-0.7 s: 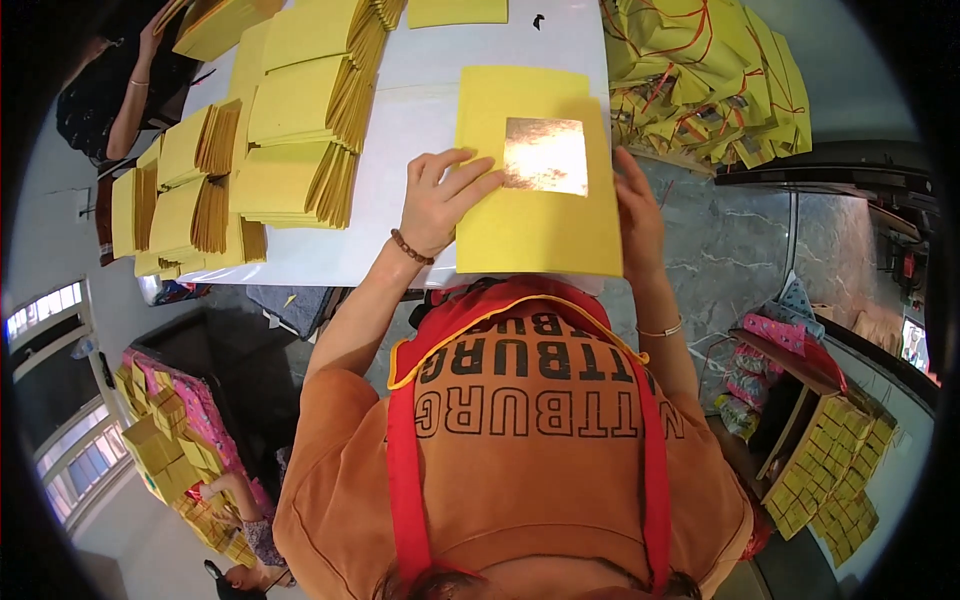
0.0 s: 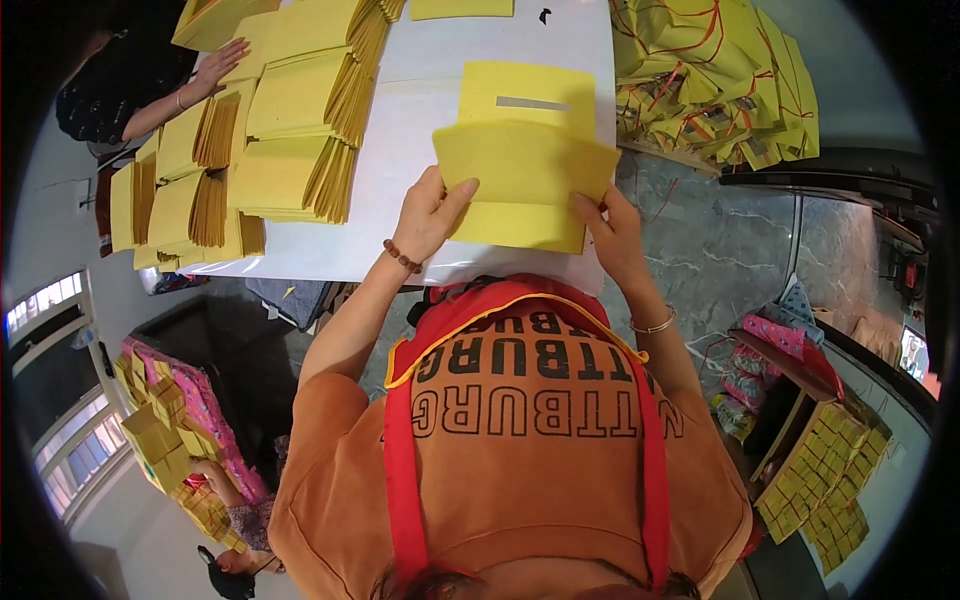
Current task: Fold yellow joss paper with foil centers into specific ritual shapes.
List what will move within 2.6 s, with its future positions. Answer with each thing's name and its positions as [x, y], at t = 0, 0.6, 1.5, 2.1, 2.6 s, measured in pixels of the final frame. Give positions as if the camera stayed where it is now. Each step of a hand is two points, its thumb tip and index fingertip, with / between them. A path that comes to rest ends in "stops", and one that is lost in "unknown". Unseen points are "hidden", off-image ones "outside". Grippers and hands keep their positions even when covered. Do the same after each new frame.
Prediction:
left hand: [472, 187]/[474, 167] [478, 165]/[456, 135] [543, 193]/[549, 155] [499, 162]/[511, 125] [526, 218]/[536, 162]
right hand: [577, 203]/[575, 188] [576, 187]/[582, 167] [573, 190]/[590, 162] [499, 217]/[525, 167] [535, 216]/[554, 155]

